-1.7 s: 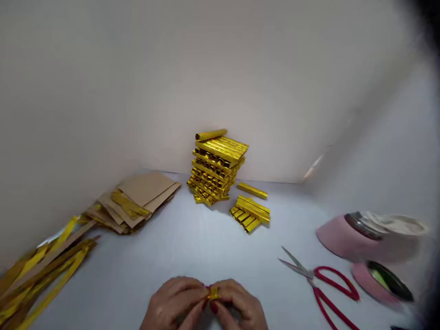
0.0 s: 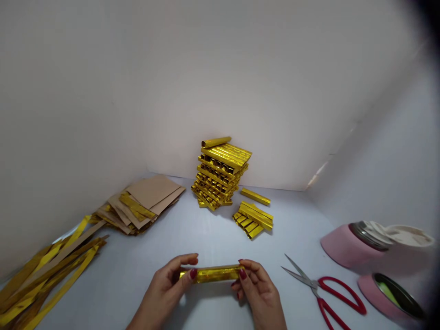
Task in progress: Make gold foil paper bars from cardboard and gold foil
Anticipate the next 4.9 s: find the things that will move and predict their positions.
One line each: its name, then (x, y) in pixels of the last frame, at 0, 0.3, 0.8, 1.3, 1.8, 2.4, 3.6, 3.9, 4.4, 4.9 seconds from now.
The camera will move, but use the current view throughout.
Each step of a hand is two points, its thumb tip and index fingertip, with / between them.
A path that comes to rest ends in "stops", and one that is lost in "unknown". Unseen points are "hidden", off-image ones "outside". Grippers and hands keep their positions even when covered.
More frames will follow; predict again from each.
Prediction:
gold foil paper tube: (212, 274) (212, 273) (210, 271) (208, 273) (208, 275) (214, 277) (201, 292) (208, 295) (202, 289) (203, 290)
left hand: (198, 269)/(201, 262) (195, 264)/(198, 259) (197, 265)/(197, 256) (198, 269)/(199, 256) (200, 270)/(201, 259) (201, 276)/(205, 261) (213, 303)/(216, 288) (222, 305)/(231, 291) (219, 304)/(226, 293) (219, 321)/(225, 307)
right hand: (240, 268)/(239, 264) (241, 268)/(238, 267) (238, 266)/(233, 273) (234, 275)/(231, 272) (233, 276)/(232, 272) (239, 275)/(238, 265) (226, 302)/(223, 292) (235, 302)/(221, 302) (232, 305)/(225, 298) (229, 315)/(220, 310)

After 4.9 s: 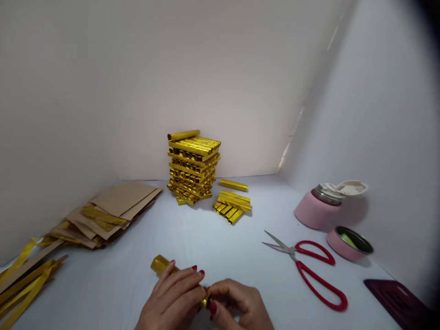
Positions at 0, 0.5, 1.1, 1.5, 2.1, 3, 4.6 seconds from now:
gold foil paper tube: (181, 282) (184, 288) (174, 298) (172, 299) (174, 300) (172, 299) (198, 262)
left hand: (198, 308)/(205, 293) (194, 298)/(199, 283) (201, 299)/(205, 289) (196, 294)/(206, 287) (203, 303)/(207, 285) (199, 299)/(205, 279) (174, 265)/(177, 253)
right hand: (209, 299)/(202, 299) (217, 290)/(208, 293) (208, 302)/(207, 295) (211, 298)/(208, 312) (207, 310)/(197, 305) (210, 302)/(201, 297) (227, 262)/(224, 264)

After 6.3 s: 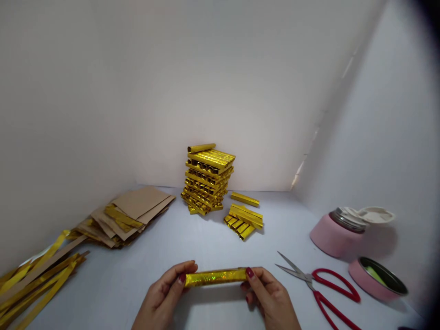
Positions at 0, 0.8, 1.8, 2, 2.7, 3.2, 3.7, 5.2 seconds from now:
gold foil paper tube: (216, 277) (219, 277) (215, 273) (214, 272) (215, 274) (215, 272) (209, 280) (207, 297)
left hand: (191, 275)/(194, 265) (186, 280)/(191, 277) (193, 278)/(192, 286) (192, 269)/(191, 282) (192, 267)/(189, 284) (190, 268)/(188, 257) (194, 278)/(195, 273) (201, 295)/(206, 302)
right hand: (246, 269)/(243, 280) (250, 265)/(246, 280) (247, 267)/(244, 277) (246, 271)/(244, 280) (244, 272)/(244, 290) (244, 272)/(240, 265) (238, 280)/(234, 273) (234, 286)/(232, 292)

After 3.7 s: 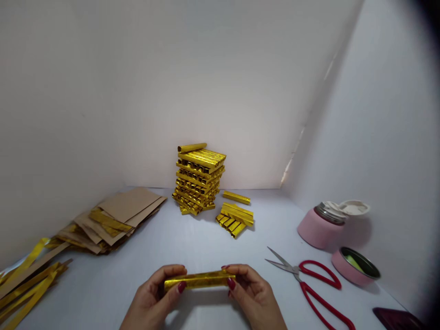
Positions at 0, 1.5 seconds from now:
gold foil paper tube: (200, 280) (198, 298)
left hand: (184, 279)/(186, 274) (192, 296)/(198, 302)
right hand: (228, 278)/(225, 271) (225, 283)/(223, 290)

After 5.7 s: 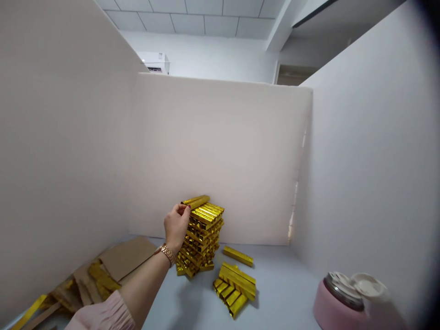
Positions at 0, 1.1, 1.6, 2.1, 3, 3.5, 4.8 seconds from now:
brown-backed gold foil sheet: (128, 257) (128, 261) (135, 250) outside outside outside outside
left hand: (189, 207)/(186, 204) (141, 259)/(140, 251) (134, 271)/(138, 261) unknown

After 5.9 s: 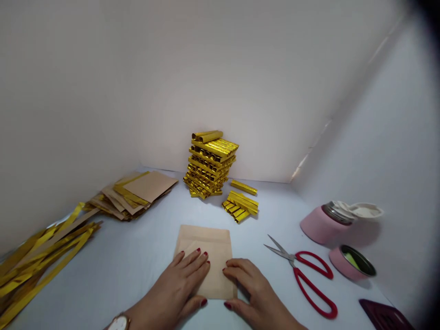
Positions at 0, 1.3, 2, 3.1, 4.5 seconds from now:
brown-backed gold foil sheet: (203, 261) (205, 259) (204, 259) (202, 260) (196, 252)
left hand: (201, 299)/(214, 266) (186, 279)/(186, 288) (187, 283)/(198, 273) (165, 326)/(186, 290) (177, 301)/(190, 276)
right hand: (228, 301)/(221, 274) (235, 283)/(235, 296) (234, 279)/(237, 291) (233, 323)/(219, 291) (214, 315)/(212, 280)

